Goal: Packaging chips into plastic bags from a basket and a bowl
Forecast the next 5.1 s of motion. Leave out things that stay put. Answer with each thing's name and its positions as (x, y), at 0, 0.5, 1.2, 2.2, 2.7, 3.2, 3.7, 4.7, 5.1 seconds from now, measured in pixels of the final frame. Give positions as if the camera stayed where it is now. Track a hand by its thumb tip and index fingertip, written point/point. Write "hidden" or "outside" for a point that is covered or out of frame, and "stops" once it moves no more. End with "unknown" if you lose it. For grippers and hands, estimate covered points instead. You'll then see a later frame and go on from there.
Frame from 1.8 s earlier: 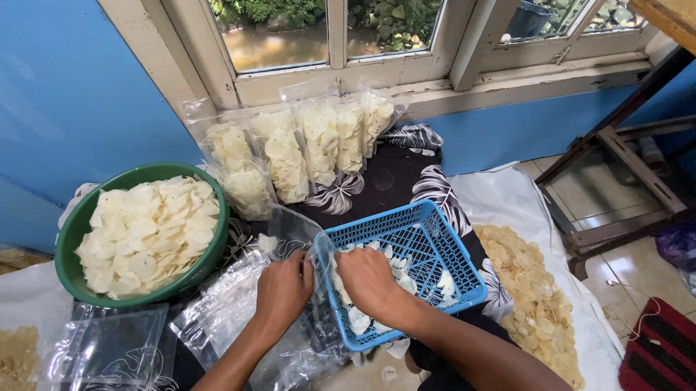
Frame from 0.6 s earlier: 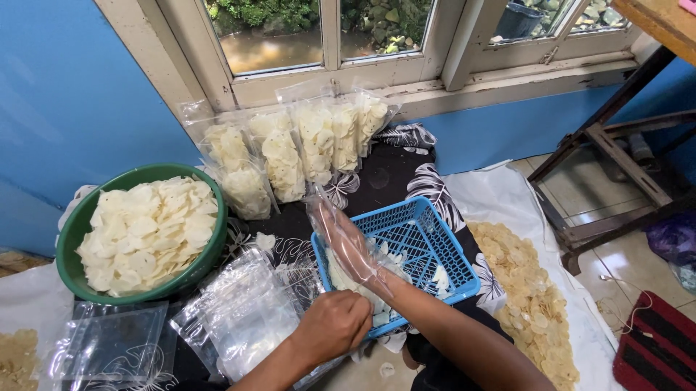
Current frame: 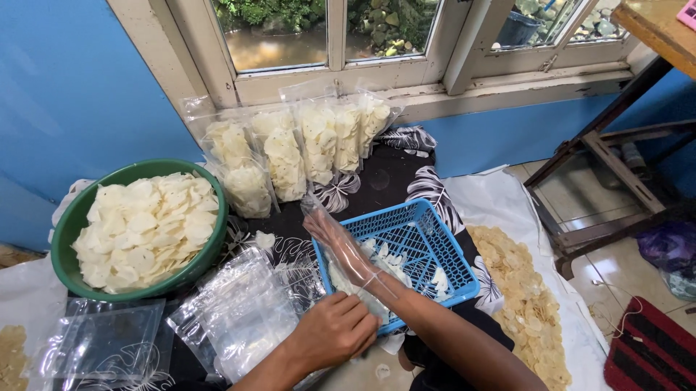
clear plastic zip pouch: (343, 245) (305, 246) (316, 254) (301, 257) (302, 261) (304, 262) stops
small bunch of white chips: hidden hidden hidden hidden hidden (340, 266) (337, 224) hidden hidden
left hand: (379, 322)/(364, 324) (326, 255)/(336, 227) (341, 278)/(298, 210) (314, 291)/(287, 226) (315, 297)/(290, 229) (313, 296)/(292, 229) (316, 300)/(296, 232) stops
right hand: (325, 227)/(312, 209) (326, 264)/(302, 259) (317, 243)/(305, 227) (366, 258)/(353, 249) (356, 271)/(354, 265) (346, 280)/(335, 263) (345, 227)/(346, 218) (349, 271)/(339, 259) (360, 255)/(355, 251)

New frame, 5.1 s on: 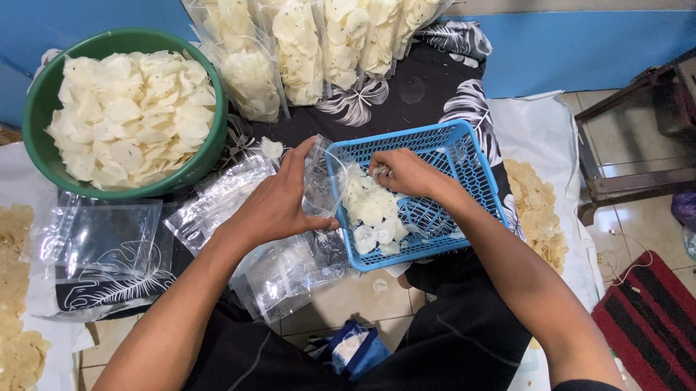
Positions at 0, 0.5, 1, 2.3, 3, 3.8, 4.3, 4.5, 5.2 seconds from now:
right hand: (381, 178)/(375, 173) (380, 211)/(366, 196) (372, 221)/(360, 206) (384, 233)/(385, 200) (367, 199)/(364, 188) (356, 162)/(351, 146) (384, 242)/(378, 171) (364, 242)/(361, 179) (368, 219)/(359, 188)

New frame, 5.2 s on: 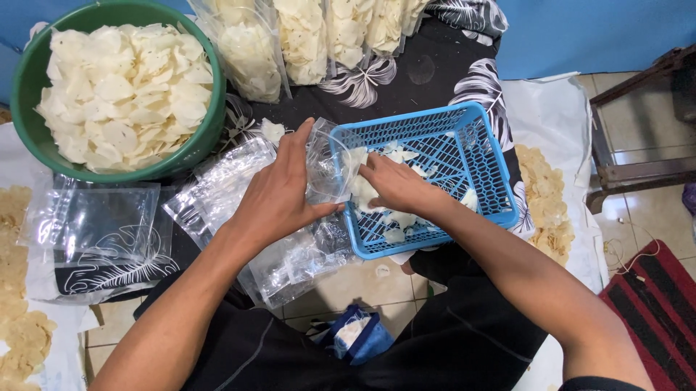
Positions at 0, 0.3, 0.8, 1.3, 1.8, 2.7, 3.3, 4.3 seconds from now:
clear plastic zip pouch: (328, 164) (328, 165) (336, 171) (312, 150) (327, 158) (329, 163) stops
small bunch of white chips: hidden (379, 165) (343, 171) hidden hidden hidden hidden hidden
small bunch of white chips: hidden hidden hidden hidden hidden hidden (362, 174) (360, 143)
left hand: (334, 205)/(311, 122) (334, 205)/(311, 124) (340, 214)/(321, 126) (341, 191)/(284, 107) (335, 199)/(302, 113) (341, 202)/(309, 122) (337, 200)/(314, 121) (339, 209)/(319, 125)
right hand: (372, 206)/(363, 173) (377, 171)/(379, 164) (348, 159)/(347, 140) (457, 169)/(457, 155) (462, 190)/(464, 183) (362, 175)/(362, 153) (358, 181)/(361, 169) (356, 146)/(360, 124)

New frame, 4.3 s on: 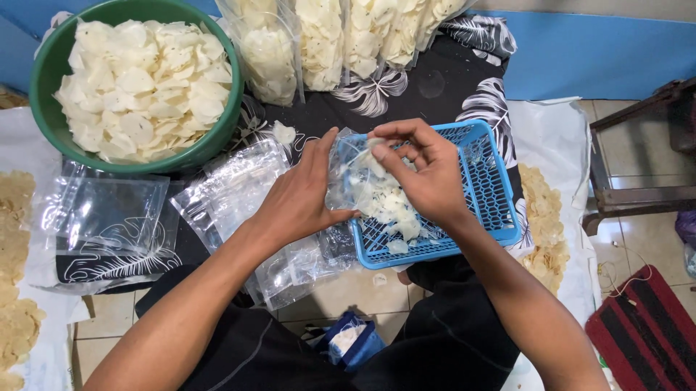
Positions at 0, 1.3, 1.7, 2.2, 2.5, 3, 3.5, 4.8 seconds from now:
clear plastic zip pouch: (345, 172) (317, 144) (325, 150) (329, 157) (330, 158) (334, 161) (340, 166) (323, 151)
small bunch of white chips: hidden hidden hidden hidden hidden (374, 176) (391, 133) hidden
left hand: (349, 212)/(335, 130) (338, 185)/(291, 107) (342, 189)/(298, 113) (342, 194)/(305, 117) (343, 197)/(308, 121) (345, 200)/(311, 124) (350, 210)/(321, 127) (342, 194)/(290, 112)
right hand: (372, 152)/(377, 131) (402, 182)/(381, 171) (367, 201)/(362, 178) (399, 174)/(396, 167) (398, 181)/(385, 165) (388, 180)/(382, 170) (386, 149)/(378, 126) (418, 210)/(418, 201)

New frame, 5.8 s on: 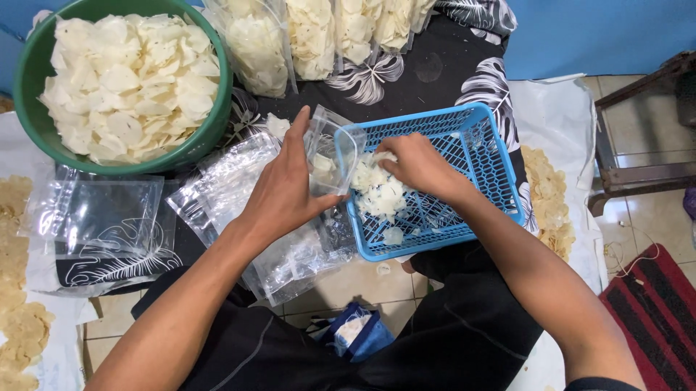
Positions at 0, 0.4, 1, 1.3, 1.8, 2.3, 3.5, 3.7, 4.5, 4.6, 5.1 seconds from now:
clear plastic zip pouch: (331, 153) (337, 157) (295, 126) (265, 123) (294, 130) (314, 143) (299, 134) (290, 130) (328, 158) (329, 161) (335, 167)
small bunch of white chips: (381, 160) (384, 130) hidden hidden hidden hidden hidden hidden hidden hidden hidden
small bunch of white chips: hidden hidden hidden hidden hidden hidden hidden hidden (366, 158) (375, 132) hidden
left hand: (341, 203)/(305, 111) (344, 199)/(322, 114) (337, 166)/(257, 81) (312, 147)/(218, 81) (327, 171)/(256, 93) (334, 184)/(281, 106) (334, 173)/(257, 96) (329, 167)/(250, 93) (340, 196)/(306, 113) (343, 200)/(310, 116) (344, 207)/(320, 122)
right hand: (387, 165)/(381, 153) (382, 140)/(383, 105) (408, 135)/(408, 117) (434, 174)/(424, 153) (395, 214)/(395, 170) (400, 176)/(395, 164) (387, 122)/(381, 113) (376, 156)/(370, 145) (362, 153)/(365, 149) (369, 135)/(369, 131) (364, 147)/(347, 135)

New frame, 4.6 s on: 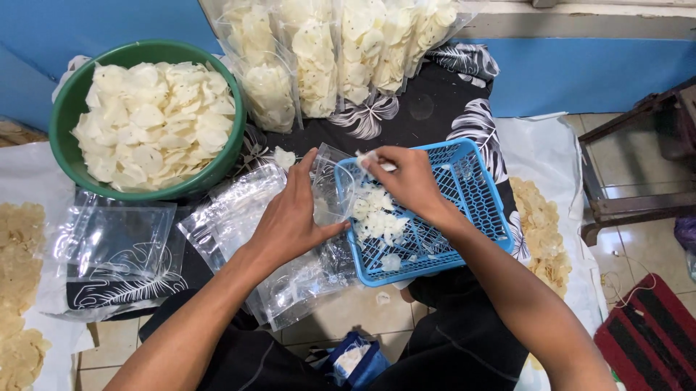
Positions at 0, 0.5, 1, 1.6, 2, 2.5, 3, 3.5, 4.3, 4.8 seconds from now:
clear plastic zip pouch: (332, 187) (337, 192) (337, 192) (288, 157) (305, 162) (324, 176) (331, 184) (340, 187) (327, 179) (327, 178)
small bunch of white chips: hidden hidden hidden hidden hidden (357, 200) (386, 142) hidden hidden hidden
left hand: (345, 222)/(315, 149) (346, 229)/(324, 153) (342, 231)/(323, 150) (320, 187)/(240, 128) (332, 194)/(273, 132) (344, 214)/(297, 142) (338, 222)/(309, 145) (347, 224)/(321, 147) (340, 214)/(308, 142) (341, 214)/(308, 141)
right hand: (367, 164)/(367, 160) (362, 174)/(347, 164) (377, 173)/(350, 166) (389, 186)/(382, 173) (382, 193)/(368, 186) (364, 200)/(362, 198) (395, 149)/(396, 133) (369, 168)/(349, 166) (373, 202)/(371, 188) (383, 203)/(381, 192)

